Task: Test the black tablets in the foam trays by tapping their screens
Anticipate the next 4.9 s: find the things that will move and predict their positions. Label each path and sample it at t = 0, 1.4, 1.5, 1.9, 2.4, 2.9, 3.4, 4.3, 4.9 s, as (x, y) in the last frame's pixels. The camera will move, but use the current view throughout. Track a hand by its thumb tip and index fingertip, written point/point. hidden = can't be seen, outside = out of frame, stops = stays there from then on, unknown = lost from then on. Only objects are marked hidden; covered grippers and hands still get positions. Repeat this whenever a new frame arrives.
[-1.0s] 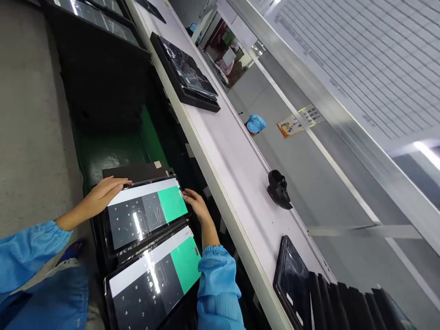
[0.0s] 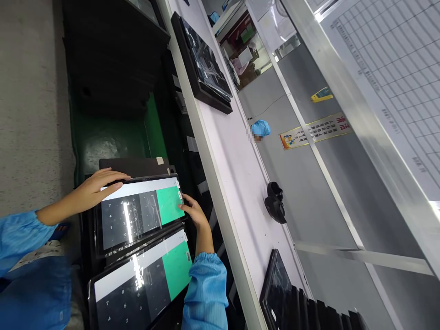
left hand: (121, 185)/(129, 179) (110, 189)/(121, 172) (111, 189)/(122, 173) (110, 190)/(120, 174) (110, 188)/(119, 171) (76, 314)/(92, 310) (72, 306)/(79, 301) (80, 303)/(87, 295) (81, 303)/(88, 294)
right hand: (179, 204)/(179, 195) (179, 199)/(178, 193) (178, 202)/(178, 194) (179, 197)/(179, 191) (190, 257)/(192, 239) (125, 314)/(120, 289) (169, 274)/(175, 251) (183, 258)/(186, 240) (187, 255)/(186, 242)

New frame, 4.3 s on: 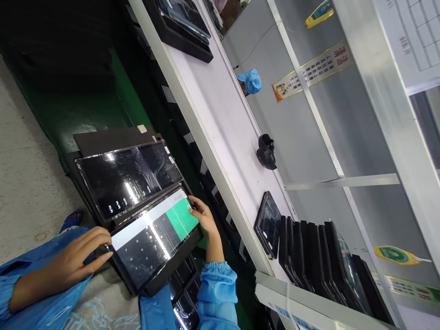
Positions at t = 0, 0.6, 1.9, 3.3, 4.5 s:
left hand: (107, 252)/(112, 246) (108, 252)/(111, 246) (109, 250)/(110, 243) (97, 218)/(104, 215) (94, 225)/(105, 221)
right hand: (188, 211)/(189, 197) (191, 207)/(189, 197) (193, 215)/(192, 204) (201, 228)/(202, 219) (160, 233)/(158, 220)

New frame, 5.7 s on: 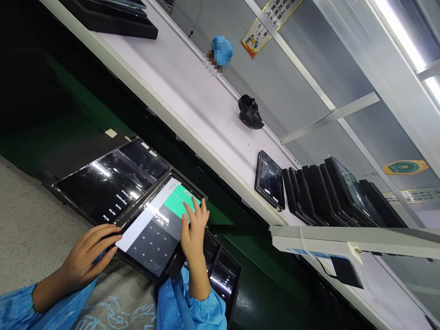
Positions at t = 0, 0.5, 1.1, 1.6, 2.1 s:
left hand: (111, 246)/(121, 238) (109, 250)/(119, 241) (108, 247)/(118, 239) (91, 230)/(98, 219) (95, 224)/(103, 211)
right hand: (185, 215)/(181, 203) (195, 199)/(194, 195) (193, 199)/(194, 191) (207, 202)/(209, 197) (178, 253)/(198, 240)

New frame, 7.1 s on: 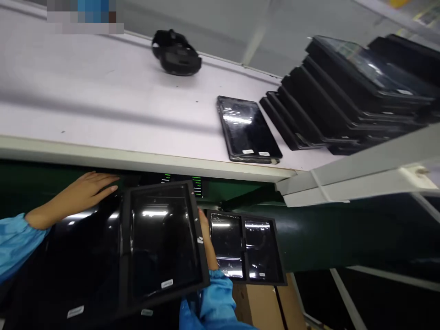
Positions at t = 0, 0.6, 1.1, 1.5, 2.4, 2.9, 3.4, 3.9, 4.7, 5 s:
black foam tray with two tablets: (124, 252) (115, 261) (116, 260) (114, 264) (97, 266) (97, 266) (97, 266) (97, 266) (102, 261) (102, 261)
left hand: (113, 192)/(116, 183) (26, 313)/(25, 289) (115, 210)/(117, 200) (115, 211)/(118, 202) outside/(0, 273) (37, 273)/(60, 252) (74, 314)/(94, 295) (33, 262)/(51, 243) (46, 227)/(54, 204) (41, 223)/(43, 201)
right hand: (207, 211)/(198, 208) (191, 259)/(197, 237) (176, 214)/(182, 205) (176, 218)/(180, 208) (141, 268)/(148, 251) (150, 328)/(163, 305) (151, 317)/(156, 297) (141, 234)/(148, 220) (142, 292)/(143, 276) (119, 318)/(118, 300)

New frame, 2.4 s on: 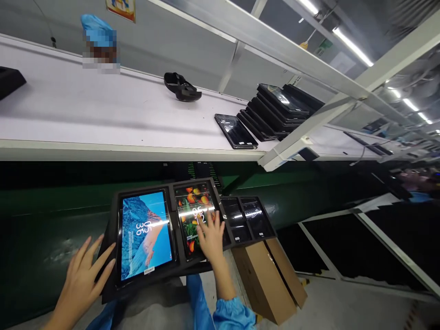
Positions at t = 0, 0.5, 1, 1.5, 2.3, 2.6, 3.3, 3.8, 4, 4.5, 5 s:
left hand: (108, 265)/(114, 242) (131, 244)/(135, 233) (166, 262)/(175, 248) (127, 236)/(129, 225) (125, 214)/(122, 199) (121, 211)/(112, 198) (125, 214)/(115, 200) (121, 221)/(112, 207) (119, 221)/(113, 207) (118, 222)/(113, 209) (117, 223)/(106, 208)
right hand: (198, 228)/(197, 219) (217, 255)/(218, 244) (215, 249)/(213, 240) (191, 207)/(191, 199) (206, 237)/(202, 230) (194, 259)/(189, 250) (216, 233)/(221, 223) (220, 225)/(224, 217) (219, 217)/(222, 210) (209, 202)/(217, 191) (209, 202)/(218, 194)

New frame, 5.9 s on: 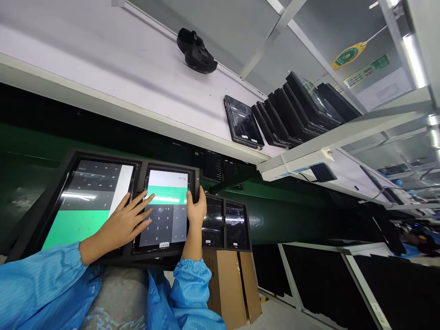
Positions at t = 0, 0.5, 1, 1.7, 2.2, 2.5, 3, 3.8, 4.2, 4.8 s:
black foam tray with two tablets: (136, 209) (138, 208) (132, 207) (123, 195) (117, 196) (121, 195) stops
left hand: (147, 220)/(155, 208) (90, 212)/(94, 188) (53, 195)/(56, 170) (66, 193)/(84, 188) (64, 187)/(83, 181) (77, 180)/(95, 178) (99, 179)/(114, 164) (91, 172)/(107, 161) (89, 169)/(106, 162) (87, 169)/(104, 162)
right hand: (190, 191)/(200, 186) (185, 192)/(204, 185) (193, 191)/(208, 187) (58, 257)/(68, 238) (55, 252)/(72, 233) (50, 255)/(63, 237) (49, 262)/(72, 240) (64, 237)/(85, 219) (83, 211)/(99, 198) (46, 252)/(54, 235)

